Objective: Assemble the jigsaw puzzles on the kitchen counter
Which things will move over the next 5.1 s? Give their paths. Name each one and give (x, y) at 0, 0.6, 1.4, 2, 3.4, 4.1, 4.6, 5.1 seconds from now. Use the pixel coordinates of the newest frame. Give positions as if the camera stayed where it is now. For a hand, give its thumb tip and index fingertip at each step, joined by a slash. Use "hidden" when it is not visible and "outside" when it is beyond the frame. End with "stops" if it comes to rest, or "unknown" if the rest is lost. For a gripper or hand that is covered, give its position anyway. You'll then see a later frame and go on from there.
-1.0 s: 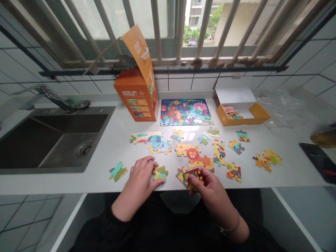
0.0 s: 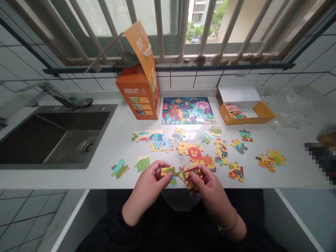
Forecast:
red and green puzzle piece: (193, 177) (183, 179) (173, 162) stops
green and yellow puzzle piece with teal patch: (169, 176) (158, 165) stops
teal and green puzzle piece: (120, 168) (119, 165) (123, 164) (132, 153) (129, 157) stops
olive, yellow and orange puzzle piece: (183, 173) (183, 173) (183, 173) (188, 172) (205, 172) (203, 172) (193, 168) (189, 167)
orange and yellow puzzle piece: (266, 162) (266, 162) (266, 162) (266, 162) (270, 159) (248, 165) (202, 163) (199, 166)
left hand: (174, 173)/(170, 168) (127, 162)/(121, 157) (124, 163)/(123, 157) (140, 161)/(141, 157) (195, 175)/(188, 168) (195, 175)/(187, 167) (195, 173)/(189, 162) (193, 168)/(187, 164)
right hand: (189, 172)/(189, 175) (182, 181)/(184, 170) (182, 167)/(179, 157) (192, 190)/(187, 175) (267, 164)/(272, 158) (249, 165)/(254, 159) (205, 169)/(206, 162) (201, 175)/(205, 168)

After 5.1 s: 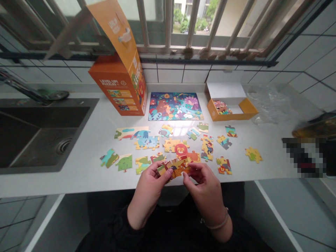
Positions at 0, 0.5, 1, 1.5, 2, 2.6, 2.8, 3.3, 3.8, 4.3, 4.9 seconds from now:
olive, yellow and orange puzzle piece: (167, 169) (165, 183) (165, 186) (169, 183) (169, 184) (170, 184) (170, 182) (169, 182) (170, 182) (171, 179) (239, 160)
orange and yellow puzzle piece: (181, 166) (182, 183) (183, 185) (188, 181) (189, 182) (187, 181) (189, 180) (185, 181) (185, 181) (187, 178) (253, 162)
left hand: (175, 168)/(171, 163) (176, 186)/(169, 180) (176, 189)/(172, 184) (181, 186)/(172, 185) (179, 188)/(174, 187) (179, 176)/(181, 181) (178, 174)/(179, 179) (181, 186)/(179, 180) (181, 185)/(177, 183) (182, 181)/(177, 170) (173, 170)/(172, 169)
right hand: (184, 173)/(189, 167) (179, 185)/(179, 186) (179, 186)/(185, 191) (177, 185)/(182, 183) (179, 184)/(181, 182) (178, 181)/(183, 183) (180, 179)/(181, 179) (178, 180)/(177, 174) (179, 181)/(176, 173) (177, 180)/(178, 174) (244, 158)/(252, 157)

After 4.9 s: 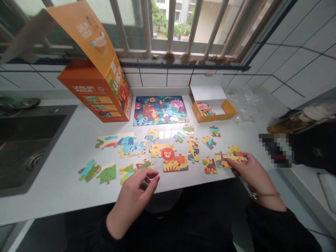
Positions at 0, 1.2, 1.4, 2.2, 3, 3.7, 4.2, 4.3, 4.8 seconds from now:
orange and yellow puzzle piece: (236, 160) hidden hidden (228, 163) stops
yellow, teal and gray puzzle piece: (209, 142) (210, 142) (210, 142) (133, 162) (138, 170) (134, 188) (137, 189) stops
yellow and teal puzzle piece with gray hump: (152, 135) (152, 135) (152, 135) (150, 136) (158, 170) (153, 186) stops
left hand: (158, 177)/(157, 177) (155, 165)/(156, 161) (156, 150)/(157, 151) (141, 162)/(139, 162) (148, 173)/(149, 170) (143, 190)/(137, 178) (146, 196)/(142, 177) (143, 200)/(142, 178) (137, 197)/(143, 182)
right hand: (227, 157)/(235, 155) (212, 147)/(214, 139) (212, 147)/(215, 139) (151, 141)/(154, 134) (166, 178)/(155, 168) (162, 193)/(153, 188) (163, 195)/(155, 187) (162, 194)/(155, 187) (159, 195)/(151, 190)

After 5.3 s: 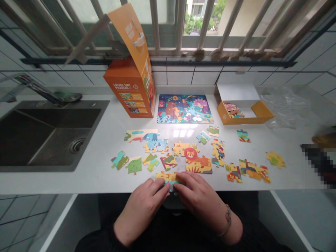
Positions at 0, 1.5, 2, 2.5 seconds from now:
yellow, teal and gray puzzle piece: (163, 180) (164, 183) (167, 175) (174, 174)
yellow and teal puzzle piece with gray hump: (175, 181) (177, 187) (180, 181) (191, 180)
left hand: (166, 194)/(170, 187) (164, 199)/(174, 191) (171, 190)/(176, 183) (169, 190)/(184, 183)
right hand: (180, 191)/(175, 187) (184, 198)/(180, 197) (213, 170)/(209, 167) (223, 158)/(217, 155)

